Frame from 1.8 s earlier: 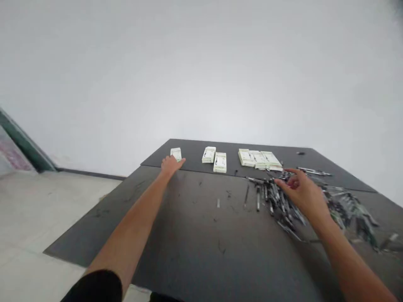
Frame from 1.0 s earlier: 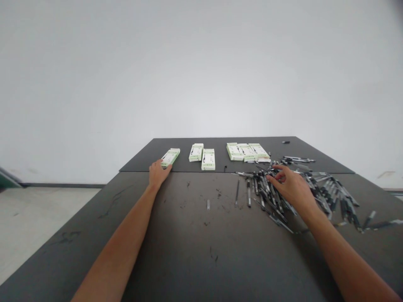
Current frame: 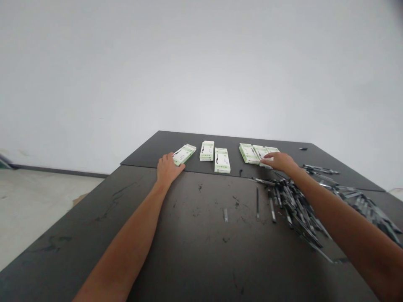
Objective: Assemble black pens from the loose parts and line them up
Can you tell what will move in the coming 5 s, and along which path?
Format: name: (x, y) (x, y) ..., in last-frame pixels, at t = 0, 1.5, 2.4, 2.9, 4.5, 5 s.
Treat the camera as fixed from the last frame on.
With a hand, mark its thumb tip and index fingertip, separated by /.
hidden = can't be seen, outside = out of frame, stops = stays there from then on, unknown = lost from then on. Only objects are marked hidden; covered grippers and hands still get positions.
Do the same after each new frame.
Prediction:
stack of white and green pen boxes: (184, 154) (191, 182) (189, 176) (180, 176) stops
left hand: (181, 164)/(174, 154) (192, 195)/(180, 179) (182, 180)/(178, 174) (175, 178)/(168, 175) (171, 175)/(167, 176) (169, 176)/(167, 175)
right hand: (262, 160)/(265, 159) (243, 207)/(244, 197) (300, 214)/(301, 210) (304, 207)/(302, 205) (304, 206)/(303, 206) (312, 208)/(312, 206)

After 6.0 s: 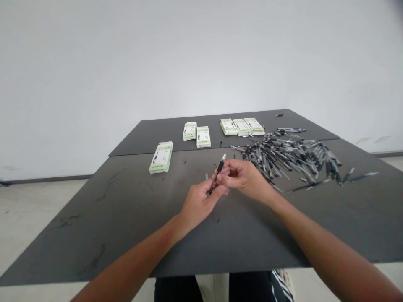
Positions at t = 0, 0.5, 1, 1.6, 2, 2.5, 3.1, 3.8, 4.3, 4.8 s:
clear pen barrel with black grip: (217, 174) (219, 177) (225, 182) (223, 180) (224, 181) (222, 178) (223, 177) (222, 177) (219, 175) (223, 178)
silver cone pen tip: (224, 157) (227, 160) (233, 167) (231, 165) (231, 163) (230, 161) hidden hidden hidden hidden
left hand: (224, 185)/(225, 189) (222, 186)/(218, 200) (222, 192)/(215, 212) (221, 191)/(214, 213) (223, 191)/(213, 213) (221, 189)/(212, 209) (221, 189)/(212, 208) (220, 187)/(211, 205) (218, 186)/(212, 202) (218, 187)/(209, 200)
right hand: (215, 179)/(218, 177) (220, 165)/(219, 167) (231, 165)/(219, 171) (228, 164)/(219, 170) (228, 163)/(222, 164) (230, 162)/(219, 157) (257, 135)/(246, 133) (275, 151)/(270, 145) (226, 165)/(220, 166) (293, 120)/(285, 124)

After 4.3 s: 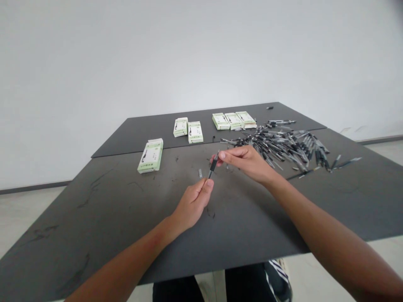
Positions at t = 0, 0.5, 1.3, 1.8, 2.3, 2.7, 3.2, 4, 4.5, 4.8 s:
clear pen barrel with black grip: (212, 169) (216, 172) (243, 154) (237, 158) (239, 162) (239, 159) (240, 159) (241, 156) (229, 151) (214, 141)
thin black ink refill: hidden (277, 124) (267, 122) (262, 121) (292, 103) (286, 107) (291, 105) (283, 108) hidden hidden
left hand: (212, 181)/(206, 198) (211, 182)/(203, 197) (245, 154)/(245, 155) (236, 168)/(239, 166) (236, 170)/(239, 166) (236, 169)/(239, 165) (236, 169)/(239, 166) (236, 169)/(238, 165) (228, 164)/(229, 160) (216, 155)/(216, 151)
right hand: (218, 157)/(212, 160) (284, 108)/(277, 113) (268, 146)/(258, 139) (261, 124)/(256, 121) (284, 108)/(285, 102) (280, 111)/(278, 107) (281, 109)/(280, 104) (272, 117)/(270, 110) (257, 135)/(254, 136) (254, 167)/(253, 166)

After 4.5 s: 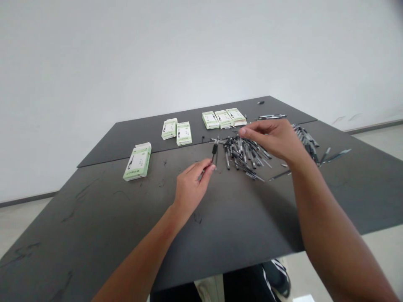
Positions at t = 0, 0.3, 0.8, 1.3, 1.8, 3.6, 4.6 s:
clear pen barrel with black grip: (213, 154) (198, 144) (199, 146) (211, 160) (186, 148) (172, 147) (182, 149)
left hand: (212, 168)/(213, 163) (200, 159)/(201, 155) (200, 158)/(201, 154) (209, 167)/(212, 163) (193, 159)/(193, 156) (178, 160)/(176, 164) (183, 161)/(179, 169)
right hand: (239, 136)/(238, 137) (243, 167)/(242, 166) (254, 177)/(254, 175) (257, 183)/(254, 179) (253, 182)/(250, 178) (288, 160)/(286, 157) (287, 169)/(286, 167)

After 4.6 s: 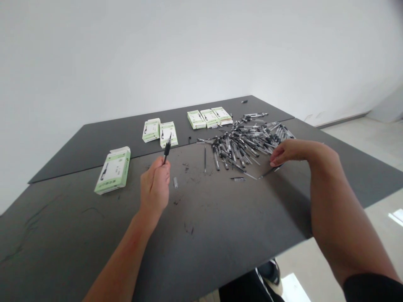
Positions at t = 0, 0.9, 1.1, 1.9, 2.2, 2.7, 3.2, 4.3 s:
clear pen barrel with black grip: (166, 154) (193, 165) (214, 177) stops
silver cone pen tip: hidden hidden (230, 148) (232, 154) (228, 155) (224, 159) stops
left hand: (168, 167)/(164, 176) (189, 175)/(188, 187) (206, 185)/(202, 200) (211, 191)/(210, 207) (212, 192)/(209, 208) (215, 187)/(214, 202) (218, 188)/(218, 207) (218, 186)/(219, 205)
right hand: (274, 166)/(272, 164) (240, 143)/(241, 148) (229, 142)/(223, 147) (235, 151)/(229, 149) (229, 154)/(224, 150) (221, 160)/(219, 156) (218, 166)/(217, 158) (229, 153)/(204, 160)

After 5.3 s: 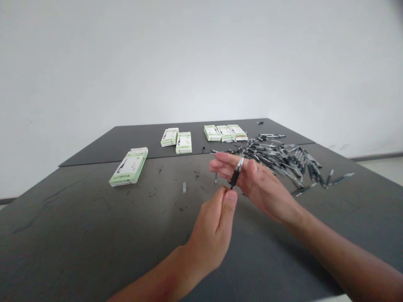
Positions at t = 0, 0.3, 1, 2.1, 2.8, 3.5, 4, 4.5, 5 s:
clear pen barrel with black grip: (234, 180) (232, 179) (231, 177) (232, 176) (233, 177) (230, 174) (228, 174) (220, 169) (220, 172)
silver cone pen tip: (241, 163) (237, 162) (238, 159) (238, 159) (237, 159) (235, 158) (234, 159) (224, 152) (223, 157)
left hand: (233, 190)/(233, 213) (232, 187)/(232, 211) (231, 186)/(229, 210) (231, 187)/(228, 209) (233, 188)/(230, 211) (230, 184)/(227, 207) (229, 183)/(225, 205) (222, 177)/(223, 186) (219, 179)/(220, 192)
right hand: (249, 162)/(218, 156) (238, 162)/(226, 159) (250, 154)/(227, 155) (239, 162)/(229, 159) (237, 162)/(232, 160) (237, 160)/(227, 159) (237, 162)/(226, 160) (319, 117)/(296, 134) (278, 147)/(276, 141)

